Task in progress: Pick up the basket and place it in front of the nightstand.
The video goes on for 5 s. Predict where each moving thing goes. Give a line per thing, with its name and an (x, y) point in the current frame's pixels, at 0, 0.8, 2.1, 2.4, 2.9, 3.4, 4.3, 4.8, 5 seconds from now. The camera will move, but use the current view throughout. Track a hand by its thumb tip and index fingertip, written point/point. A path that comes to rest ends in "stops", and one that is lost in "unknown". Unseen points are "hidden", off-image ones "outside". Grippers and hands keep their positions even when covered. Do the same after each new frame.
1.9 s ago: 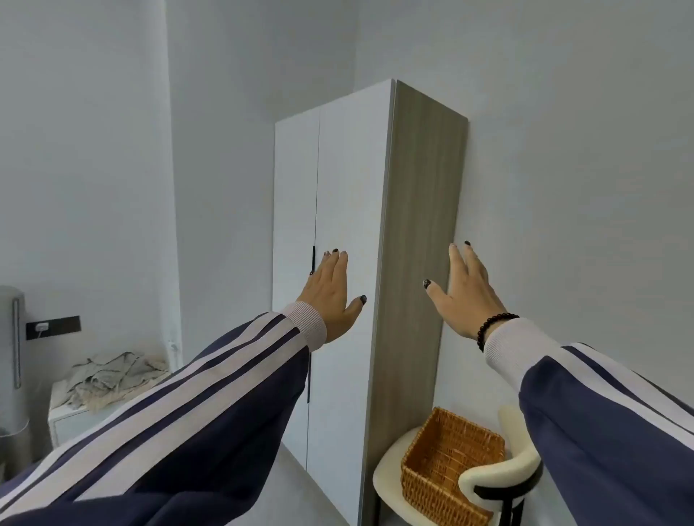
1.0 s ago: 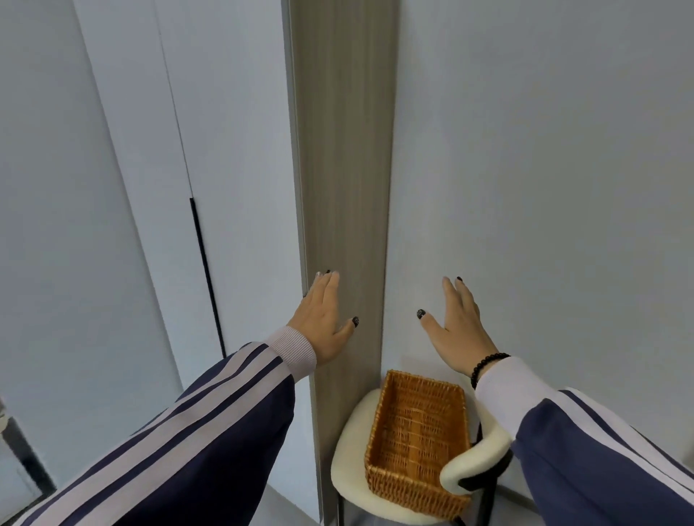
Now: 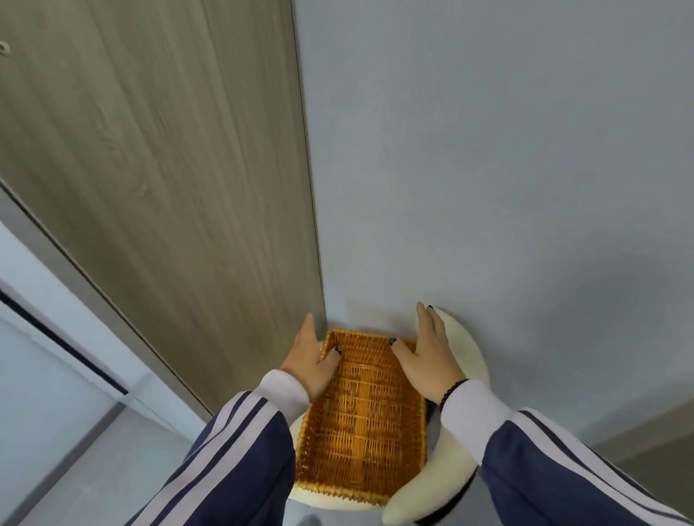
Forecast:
orange wicker basket: (361, 418) (360, 418) (362, 429) (353, 410) (347, 375) (336, 394) outside outside outside
left hand: (342, 346)/(313, 309) (338, 357)/(333, 328) (321, 379)/(314, 369) (301, 362)/(301, 346) (285, 338)/(280, 324) (250, 365)/(250, 342) outside outside outside
right hand: (394, 336)/(419, 298) (381, 361)/(402, 353) (409, 404)/(416, 404) (398, 383)/(403, 390) (399, 358)/(395, 360) (404, 398)/(400, 390) outside outside outside

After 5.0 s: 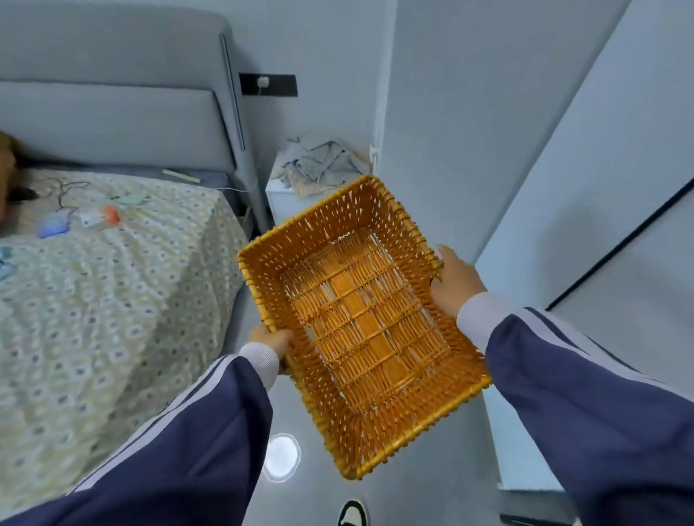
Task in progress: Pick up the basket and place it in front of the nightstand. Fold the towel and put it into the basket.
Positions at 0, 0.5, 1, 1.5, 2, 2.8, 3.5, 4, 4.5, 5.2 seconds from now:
orange wicker basket: (361, 323) (300, 254) (296, 228) (307, 230) (306, 239) (310, 274) (320, 296) (321, 296) (316, 284) (315, 282)
left hand: (289, 341)/(288, 334) (255, 272)/(253, 274) (246, 202)/(240, 215) (229, 196)/(229, 197) (231, 196)/(226, 198) (248, 235)/(250, 239) (269, 270)/(272, 271) (274, 277)/(277, 276) (280, 258)/(280, 258) (275, 171)/(281, 165)
right hand: (436, 278)/(435, 245) (342, 261)/(380, 234) (324, 214)/(318, 212) (325, 188)/(325, 190) (321, 195)/(323, 194) (337, 236)/(332, 236) (346, 272)/(347, 274) (343, 282)/(345, 282) (332, 257)/(337, 256) (315, 182)/(316, 178)

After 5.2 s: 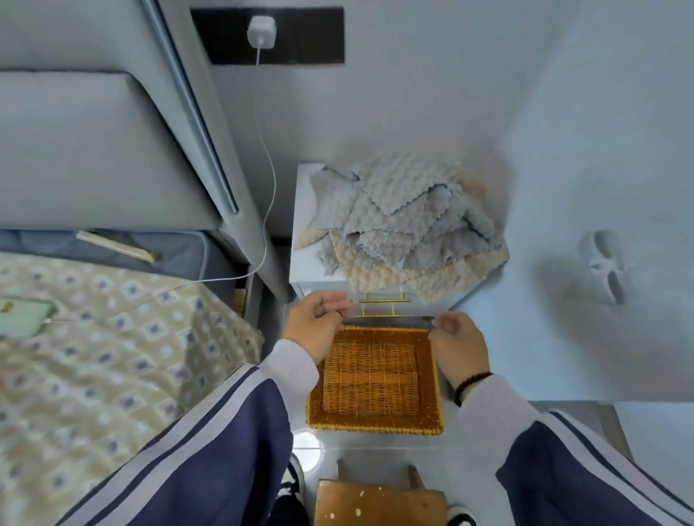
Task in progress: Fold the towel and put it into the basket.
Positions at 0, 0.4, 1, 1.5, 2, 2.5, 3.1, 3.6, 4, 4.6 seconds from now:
light grey textured towel: (399, 182) (399, 182) (399, 182) (399, 182) (399, 182) (399, 182) (382, 173) (391, 202) (376, 238) (370, 275)
left hand: (334, 316)/(345, 297) (287, 266)/(302, 244) (361, 207)/(379, 189) (355, 148)/(369, 136) (352, 170)/(355, 153) (367, 192)/(375, 175) (365, 202)/(369, 181) (415, 298)/(399, 247) (378, 274)/(389, 244) (349, 270)/(379, 247)
right hand: (433, 333)/(432, 316) (435, 256)/(432, 232) (477, 204)/(466, 185) (452, 155)/(443, 142) (433, 147)/(426, 131) (386, 203)/(388, 168) (401, 183)/(399, 189) (426, 188)/(444, 215) (421, 224)/(431, 245) (425, 228)/(440, 256)

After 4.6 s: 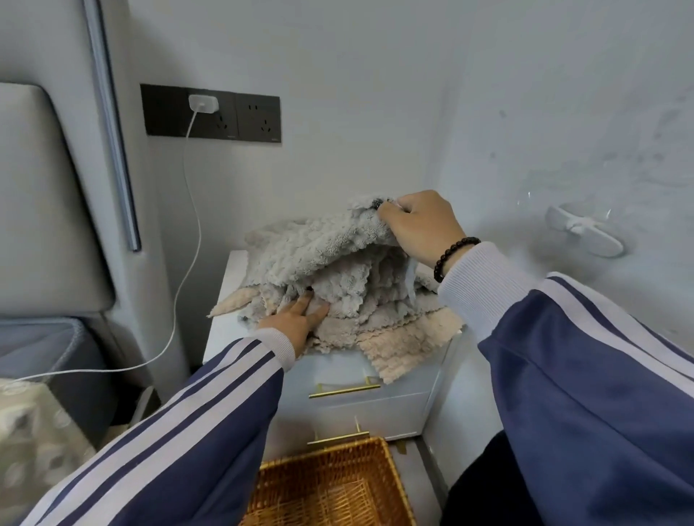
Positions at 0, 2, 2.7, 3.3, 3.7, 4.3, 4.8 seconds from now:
light grey textured towel: (325, 239) (291, 431) (291, 431) (291, 431) (300, 467) (288, 448) (281, 398)
grey fluffy towel: hidden (287, 326) (311, 217) (323, 211) stops
left hand: (293, 333)/(330, 299) (284, 297)/(272, 305) (258, 315)/(265, 309) (281, 465)/(290, 458) outside (285, 487)/(283, 498) (276, 450)/(284, 427)
right hand: (384, 205)/(410, 220) (296, 316)/(312, 277) (334, 240)/(326, 197) (317, 451)/(309, 459) outside/(328, 522) (293, 496)/(295, 470) (291, 461)/(294, 452)

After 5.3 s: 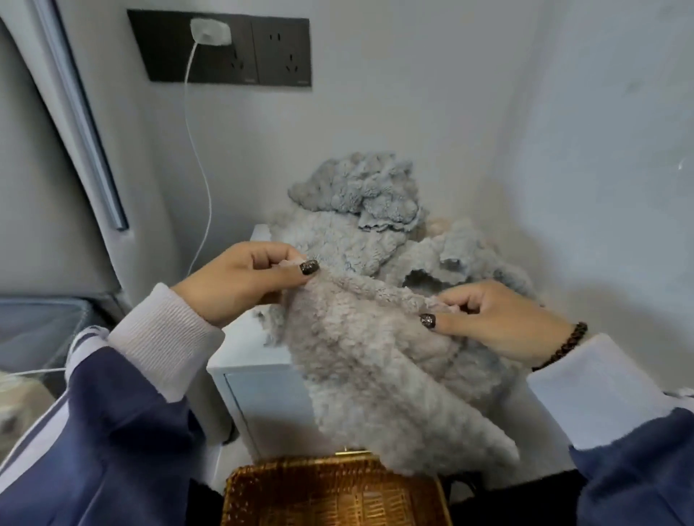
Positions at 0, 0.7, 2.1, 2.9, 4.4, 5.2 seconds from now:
light grey textured towel: (385, 369) (372, 301) (386, 73) (257, 372) (324, 291) (326, 268)
left hand: (326, 285)/(310, 292) (334, 269)/(322, 280) outside (257, 370)/(247, 371) (251, 314)/(255, 310) (214, 262)/(220, 249)
right hand: (415, 318)/(418, 334) (388, 280)/(390, 286) (526, 6)/outside (416, 374)/(409, 373) (406, 289)/(403, 281) (453, 253)/(461, 241)

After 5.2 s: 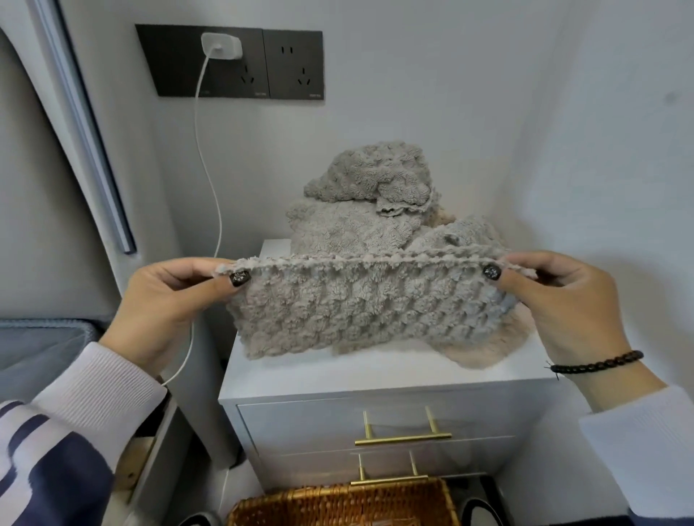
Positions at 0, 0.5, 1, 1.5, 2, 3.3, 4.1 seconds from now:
light grey textured towel: (369, 304) (354, 351) (354, 350) (347, 357) (352, 352) (391, 336) (379, 363)
left hand: (236, 291)/(239, 273) (255, 303)/(262, 286) (351, 361)/(346, 309) (303, 416)/(313, 331) (297, 423)/(331, 360) (366, 265)/(368, 298) (375, 306)/(379, 314)
right hand: (486, 273)/(497, 262) (430, 306)/(436, 302) (366, 345)/(345, 310) (383, 382)/(389, 310) (402, 419)/(364, 362) (417, 282)/(427, 290) (371, 322)/(381, 302)

